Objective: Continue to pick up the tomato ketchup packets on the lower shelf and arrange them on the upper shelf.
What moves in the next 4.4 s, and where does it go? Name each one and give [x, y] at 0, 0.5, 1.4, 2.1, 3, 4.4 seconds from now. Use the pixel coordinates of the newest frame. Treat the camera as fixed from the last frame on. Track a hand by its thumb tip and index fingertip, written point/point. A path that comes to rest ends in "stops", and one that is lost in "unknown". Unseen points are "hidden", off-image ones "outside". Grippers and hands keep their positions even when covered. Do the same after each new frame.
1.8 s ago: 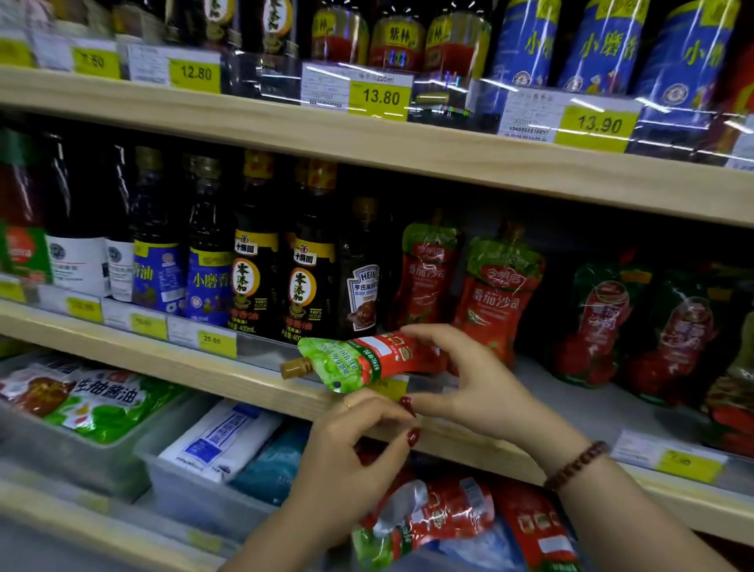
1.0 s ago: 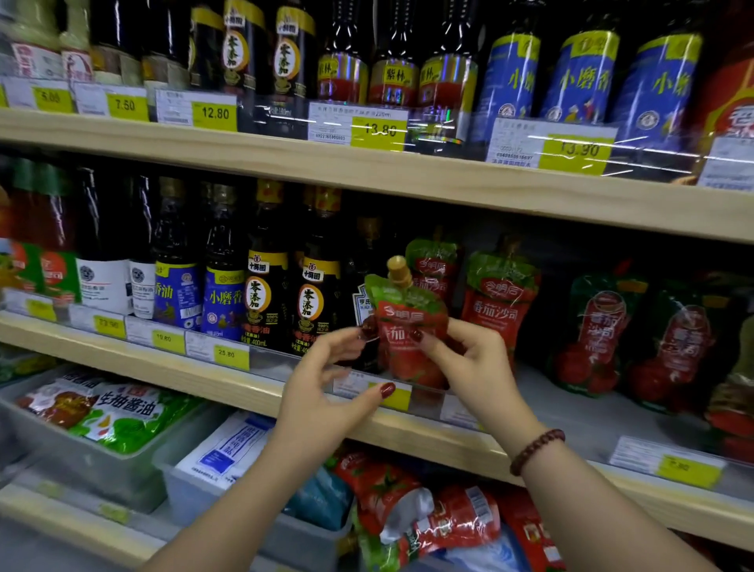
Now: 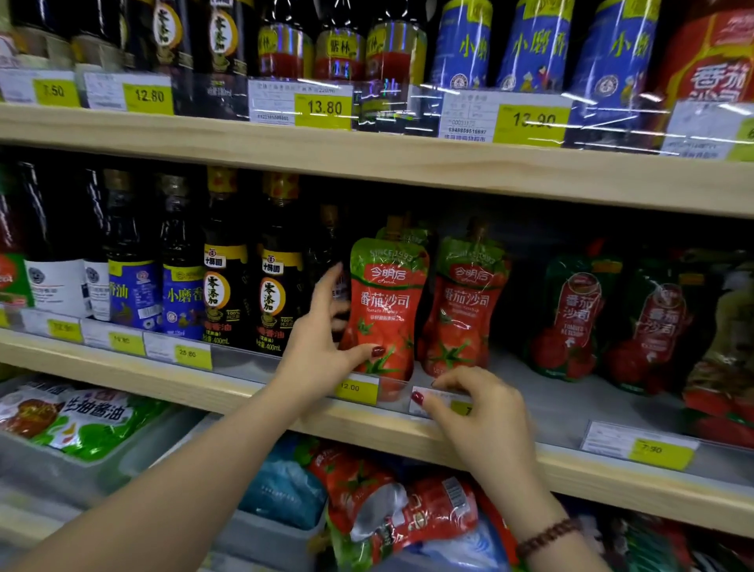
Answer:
red ketchup pouch with green top: [385, 309] [394, 306] [403, 299] [398, 297] stops
red ketchup pouch with green top: [353, 484] [353, 484] [353, 484] [353, 484] [353, 484] [330, 506]
left hand: [382, 347]/[344, 262] [384, 345]/[386, 260] [397, 346]/[409, 260] [393, 337]/[398, 253] [377, 375]/[385, 359] [331, 352]/[337, 347]
right hand: [419, 393]/[430, 389] [427, 399]/[434, 395] [425, 401]/[436, 395] [423, 396]/[434, 394] [388, 462]/[386, 443] [355, 517]/[365, 491]

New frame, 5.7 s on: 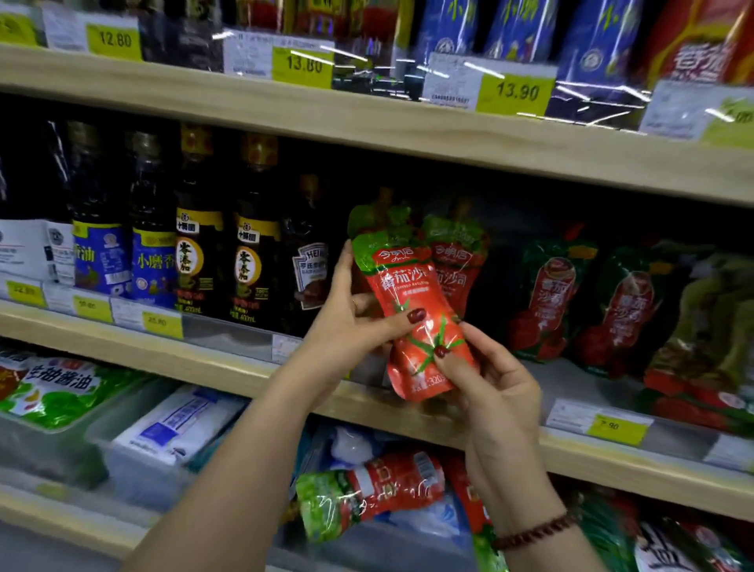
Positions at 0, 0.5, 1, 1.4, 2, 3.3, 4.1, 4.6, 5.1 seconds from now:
red ketchup pouch with green top: [412, 313] [407, 293] [433, 286] [448, 272] [408, 287] [354, 277] stops
left hand: [419, 319]/[359, 237] [407, 312]/[353, 221] [424, 302]/[404, 241] [364, 357]/[368, 330] [357, 358]/[360, 349] [325, 346]/[316, 343] [345, 337]/[347, 333] [375, 351]/[378, 351] [374, 351]/[374, 347]
right hand: [433, 359]/[454, 326] [453, 340]/[447, 308] [446, 324]/[441, 309] [447, 307]/[458, 295] [423, 323]/[424, 315] [340, 334]/[353, 303] [391, 337]/[390, 318] [364, 516]/[360, 452] [362, 522]/[353, 472]

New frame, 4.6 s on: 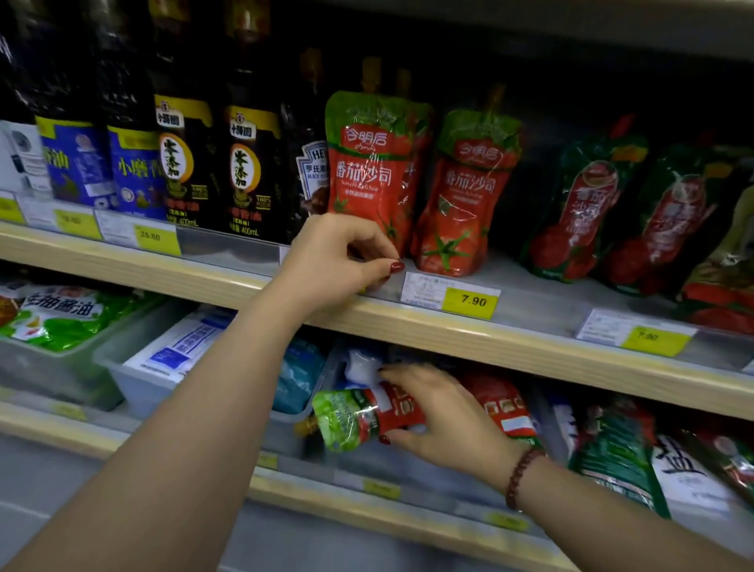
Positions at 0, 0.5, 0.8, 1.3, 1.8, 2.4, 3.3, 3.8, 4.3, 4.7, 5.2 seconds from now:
red ketchup pouch with green top: [377, 412] [381, 417] [395, 422] [433, 326] [480, 259] [464, 198] [468, 204] [460, 200] stops
left hand: [393, 264]/[397, 262] [393, 263]/[393, 258] [384, 236]/[384, 231] [395, 213]/[400, 214] [486, 293]/[484, 240] [472, 199]/[464, 179] [467, 244]/[464, 215] [432, 253]/[453, 160] [445, 257]/[482, 150] [443, 251]/[485, 147] [442, 245]/[485, 143]
right hand: [383, 429]/[376, 371] [381, 436]/[369, 391] [404, 429]/[378, 394] [449, 295]/[441, 294] [506, 202]/[507, 199] [481, 228]/[475, 210] [469, 250]/[472, 231] [451, 253]/[484, 194] [494, 305]/[506, 299] stops

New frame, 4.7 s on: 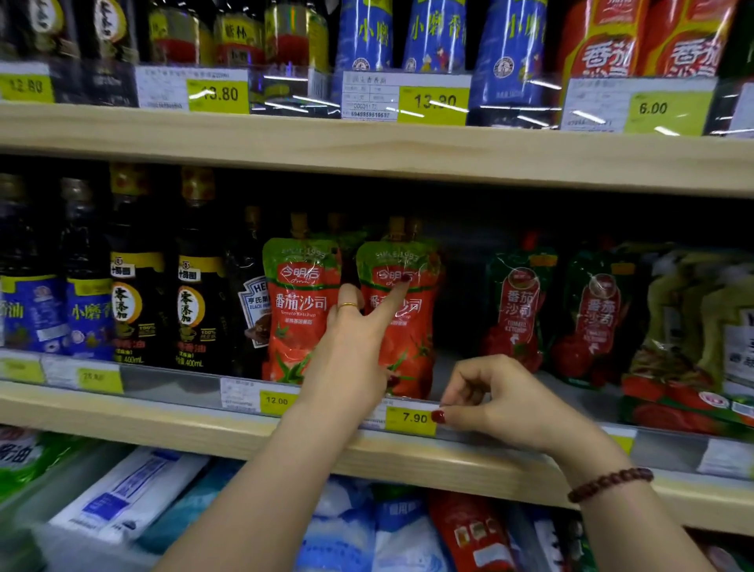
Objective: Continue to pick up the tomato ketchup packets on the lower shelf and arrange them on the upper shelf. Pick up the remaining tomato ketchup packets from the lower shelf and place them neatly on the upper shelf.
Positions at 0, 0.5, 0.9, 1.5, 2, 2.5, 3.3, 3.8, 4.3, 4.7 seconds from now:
red ketchup pouch with green top: [397, 316] [400, 314] [402, 312] [394, 287] stops
red ketchup pouch with green top: [475, 537] [475, 537] [475, 537] [475, 537] [487, 569] [479, 545] [498, 417] [430, 333] [440, 312] [423, 294]
left hand: [383, 365]/[404, 273] [385, 357]/[406, 268] [386, 354]/[406, 265] [435, 376]/[433, 339] [489, 439]/[495, 404] [483, 427]/[489, 403] [486, 486]/[498, 423] [429, 366]/[430, 340] [422, 344]/[426, 324] [347, 395]/[345, 371]
right hand: [437, 415]/[448, 413] [434, 415]/[445, 413] [429, 416]/[440, 408] [481, 402]/[482, 385] outside/[471, 560] outside [522, 330]/[525, 321] [450, 328]/[454, 299] [439, 301]/[444, 284] [415, 287]/[428, 285]

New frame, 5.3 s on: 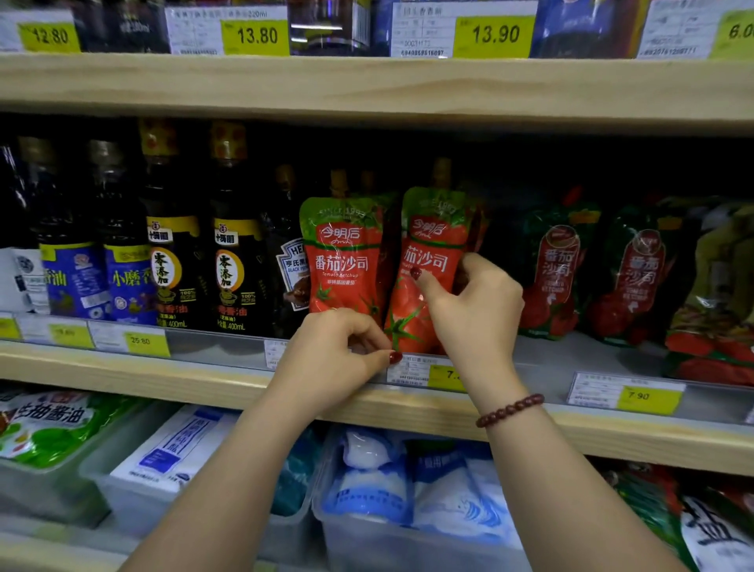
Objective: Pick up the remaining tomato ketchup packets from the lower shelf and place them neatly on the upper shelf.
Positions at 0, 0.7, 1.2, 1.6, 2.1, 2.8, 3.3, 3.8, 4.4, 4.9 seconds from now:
dark green ketchup pouch with red cap: [648, 501] [648, 501] [648, 501] [648, 501] [665, 546] [704, 516] outside outside [690, 328] [648, 277]
left hand: [401, 353]/[394, 350] [420, 358]/[415, 353] [587, 354]/[588, 341] [640, 365]/[635, 361] [646, 370]/[636, 375] [637, 339]/[645, 343] [684, 345]/[683, 360] [716, 440]/[682, 368] [655, 351]/[608, 308] [624, 283]/[577, 254]
right hand: [422, 262]/[438, 283] [435, 294]/[453, 288] [631, 342]/[639, 329] [714, 465]/[718, 456] outside/[636, 515] [697, 508]/[674, 486] outside/[753, 408] [750, 304]/[740, 326] [639, 398]/[651, 389] [634, 388]/[654, 397]

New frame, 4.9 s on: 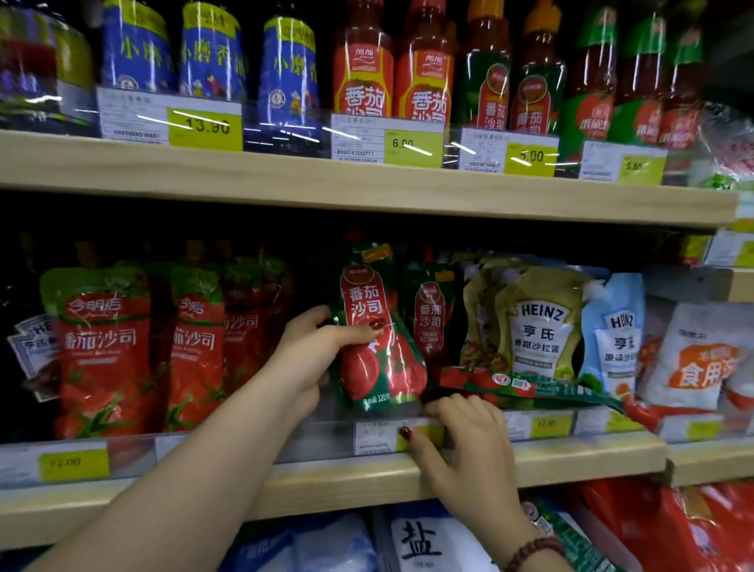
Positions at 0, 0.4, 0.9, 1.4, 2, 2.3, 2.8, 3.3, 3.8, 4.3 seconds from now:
dark green ketchup pouch with red cap: [530, 388] [530, 388] [530, 388] [530, 388] [530, 388] [530, 388] [543, 406] [537, 404] [507, 392] [462, 338]
left hand: [382, 334]/[356, 309] [370, 364]/[355, 318] [357, 402]/[357, 357] [359, 397]/[358, 352] [373, 384]/[361, 363] [417, 379]/[410, 359] [483, 408]/[480, 380] [507, 414]/[498, 360] [477, 391]/[478, 361] [446, 357]/[435, 328]
right hand: [406, 428]/[423, 433] [408, 427]/[421, 426] [406, 428]/[421, 428] [408, 427]/[421, 426] [410, 432]/[419, 409] [479, 419]/[486, 384] [554, 405]/[549, 392] [554, 381]/[537, 379] [511, 361]/[506, 338] [460, 381]/[497, 335]

